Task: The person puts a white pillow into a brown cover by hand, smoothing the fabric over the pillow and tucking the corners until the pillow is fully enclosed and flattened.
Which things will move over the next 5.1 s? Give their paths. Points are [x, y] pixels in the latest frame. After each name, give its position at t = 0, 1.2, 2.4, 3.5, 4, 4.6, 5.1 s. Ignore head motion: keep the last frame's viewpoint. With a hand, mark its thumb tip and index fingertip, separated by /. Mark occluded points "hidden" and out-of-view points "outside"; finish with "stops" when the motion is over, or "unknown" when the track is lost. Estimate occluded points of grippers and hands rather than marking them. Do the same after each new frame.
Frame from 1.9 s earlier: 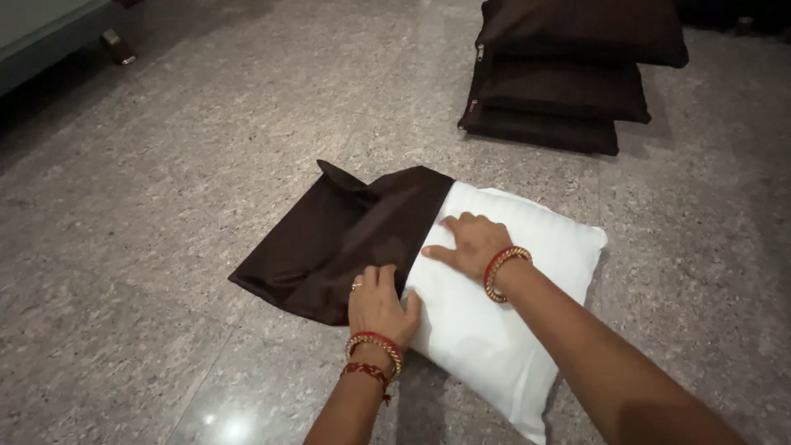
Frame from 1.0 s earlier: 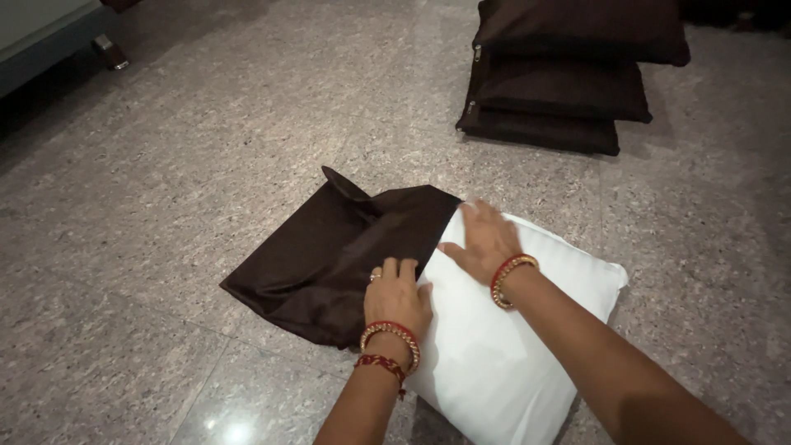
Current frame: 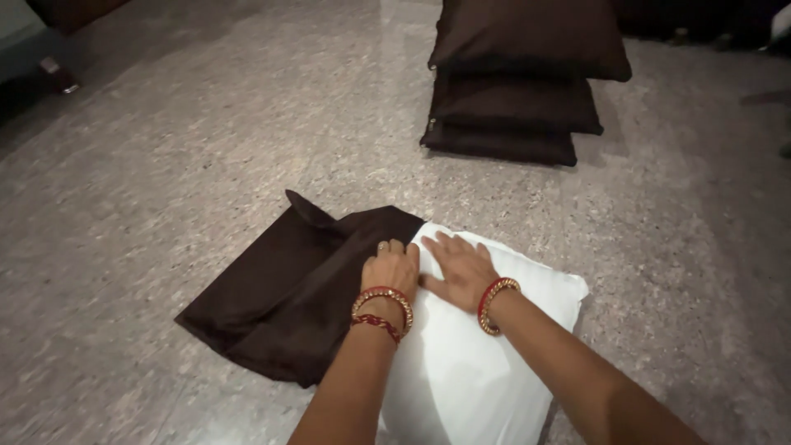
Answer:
white pillow: [467, 331] [469, 336] [442, 332] [453, 314] [445, 324] [443, 321] [437, 322]
brown pillow cover: [297, 290] [310, 282] [319, 252] [314, 255] [327, 240] [318, 236] [322, 228]
left hand: [409, 267]/[407, 257] [356, 333]/[352, 314] [319, 324]/[312, 325] [354, 322]/[350, 316] [334, 308]/[325, 299] [321, 292]/[311, 282] [319, 293]/[313, 285]
right hand: [421, 281]/[427, 238] [422, 280]/[433, 239] [342, 363]/[333, 323] [377, 285]/[376, 273] [365, 285]/[372, 275] [370, 279]/[379, 273] [369, 275]/[379, 269]

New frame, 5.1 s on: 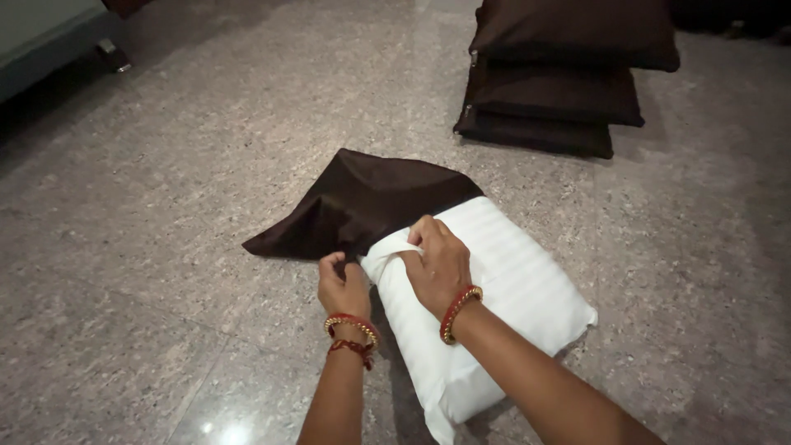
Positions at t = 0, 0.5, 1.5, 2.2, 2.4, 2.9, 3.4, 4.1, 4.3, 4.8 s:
white pillow: [470, 297] [481, 297] [475, 306] [472, 301] [470, 303] [468, 306] [467, 308] [469, 313] [481, 299] [542, 204]
brown pillow cover: [358, 204] [348, 216] [350, 222] [339, 221] [340, 228] [337, 235] [344, 233] [345, 236] [354, 230] [398, 121]
left hand: [352, 266]/[346, 258] [386, 293]/[378, 280] [384, 286]/[374, 273] [402, 262]/[405, 254] [413, 260]/[412, 247] [423, 262]/[416, 244] [426, 259]/[426, 249] [430, 265]/[435, 245] [430, 235]/[437, 226] [424, 189]/[408, 167]
right hand: [405, 248]/[416, 243] [415, 239]/[424, 234] [395, 297]/[401, 249] [425, 260]/[438, 221] [425, 273]/[430, 240] [433, 270]/[446, 222] [451, 240]/[469, 209] [463, 241]/[479, 220] [466, 221]/[483, 188] [461, 200]/[449, 172]

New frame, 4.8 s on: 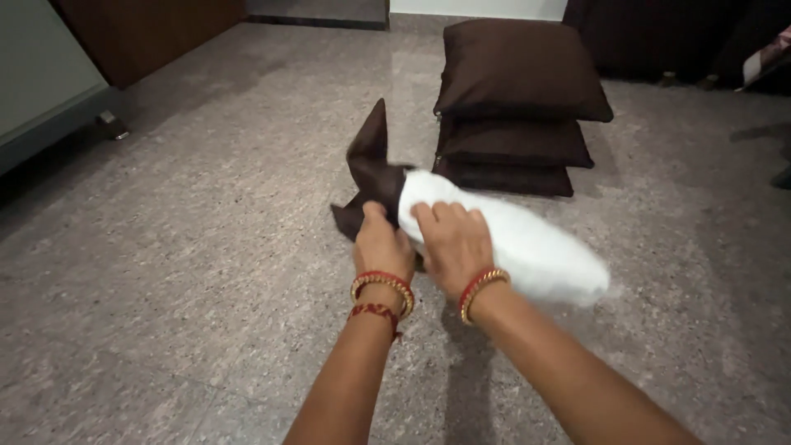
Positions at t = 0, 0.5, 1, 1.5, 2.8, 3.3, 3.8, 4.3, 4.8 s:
white pillow: [497, 237] [460, 279] [441, 303] [443, 310] [458, 294] [460, 296] [461, 294] [459, 293] [453, 298]
brown pillow cover: [371, 173] [370, 218] [364, 233] [364, 244] [363, 273] [333, 284] [333, 282] [327, 274] [330, 269]
left hand: [397, 229]/[382, 211] [358, 273]/[333, 251] [348, 305]/[341, 294] [336, 320]/[335, 312] [326, 288]/[315, 296] [295, 315]/[295, 324] [302, 329]/[303, 346] [359, 324]/[350, 326] [355, 328]/[349, 322]
right hand: [427, 237]/[415, 214] [388, 304]/[378, 281] [379, 340]/[367, 293] [374, 357]/[359, 305] [369, 323]/[371, 285] [369, 323]/[373, 284] [371, 325]/[375, 282] [382, 353]/[388, 272] [388, 376]/[367, 316]

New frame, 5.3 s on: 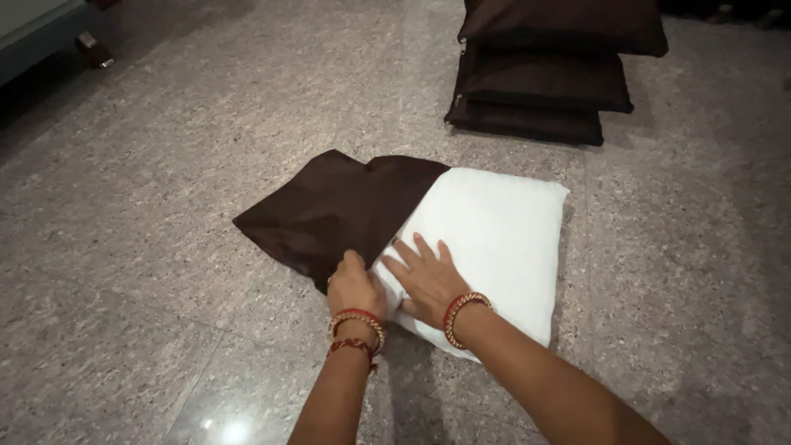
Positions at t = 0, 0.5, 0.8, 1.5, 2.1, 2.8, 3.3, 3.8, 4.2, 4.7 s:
white pillow: [472, 253] [477, 256] [479, 263] [481, 266] [472, 269] [465, 289] stops
brown pillow cover: [340, 213] [347, 206] [359, 199] [363, 198] [359, 199] [352, 212] [358, 212] [354, 215] [354, 217] [367, 211]
left hand: [368, 271]/[361, 265] [355, 270]/[353, 259] [359, 286]/[357, 272] [398, 273]/[387, 259] [380, 271]/[381, 255] [394, 245]/[394, 235] [415, 250]/[408, 242] [417, 269]/[426, 239] [417, 278]/[424, 230] [418, 276]/[416, 237]
right hand: [407, 307]/[385, 257] [397, 301]/[393, 256] [391, 276]/[403, 242] [400, 251]/[416, 211] [424, 242]/[443, 186] [411, 281]/[418, 234] [428, 267]/[432, 239] [435, 222]/[430, 193] [455, 197]/[455, 193] [489, 196]/[481, 185]

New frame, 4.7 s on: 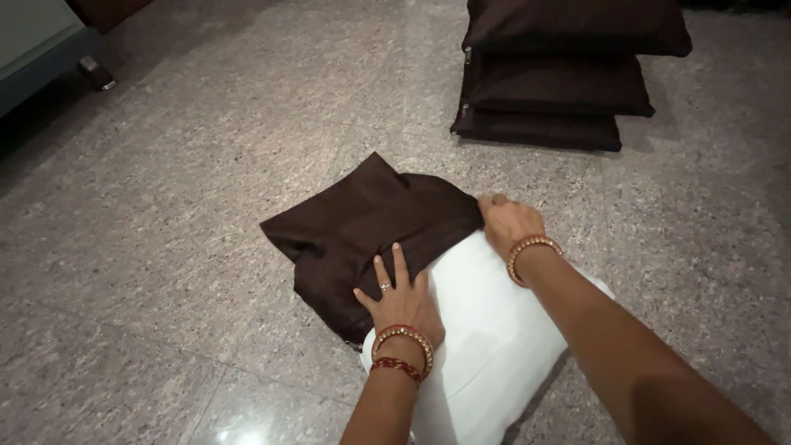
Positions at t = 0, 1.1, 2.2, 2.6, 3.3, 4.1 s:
white pillow: [476, 324] [461, 342] [453, 339] [463, 337] [488, 329] [459, 282]
brown pillow cover: [368, 237] [395, 231] [402, 219] [404, 214] [387, 226] [335, 128]
left hand: [425, 307]/[421, 264] [385, 296]/[363, 278] [337, 284]/[355, 279] [368, 277]/[362, 263] [372, 289]/[368, 286] [383, 206]/[376, 172]
right hand: [497, 217]/[487, 204] [510, 248]/[498, 236] [392, 321]/[422, 243] [380, 311]/[424, 231] [420, 265]/[436, 232] [456, 173]/[450, 167]

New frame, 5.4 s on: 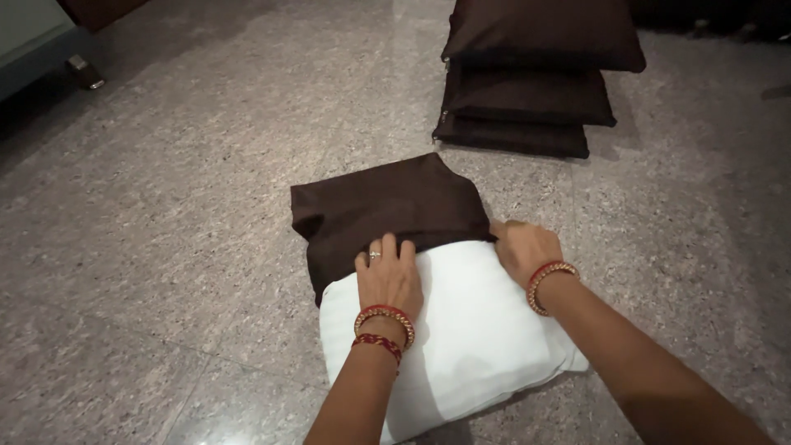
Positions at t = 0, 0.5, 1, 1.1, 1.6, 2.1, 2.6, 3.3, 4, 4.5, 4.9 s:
white pillow: [440, 324] [436, 331] [439, 338] [443, 340] [434, 342] [422, 341] [436, 342] [445, 304] [445, 297] [452, 283] [439, 297]
brown pillow cover: [389, 210] [378, 214] [398, 222] [403, 223] [399, 224] [393, 224] [396, 221] [362, 218] [372, 209] [362, 215] [356, 216]
left hand: [405, 266]/[406, 254] [410, 286]/[419, 269] [417, 284]/[418, 276] [429, 278]/[431, 276] [332, 279]/[332, 273] [328, 292]/[324, 283] [322, 297]/[316, 290] [334, 316]/[330, 302] [337, 295]/[334, 285] [359, 294]/[357, 289] [337, 306]/[331, 301]
right hand: [504, 241]/[495, 232] [470, 248]/[467, 242] [480, 282]/[477, 271] [481, 280]/[480, 268] [476, 276]/[477, 268] [466, 276]/[462, 264] [358, 356]/[351, 295] [375, 313]/[381, 282] [370, 335]/[361, 284] [373, 278]/[377, 265] [377, 304]/[377, 259]

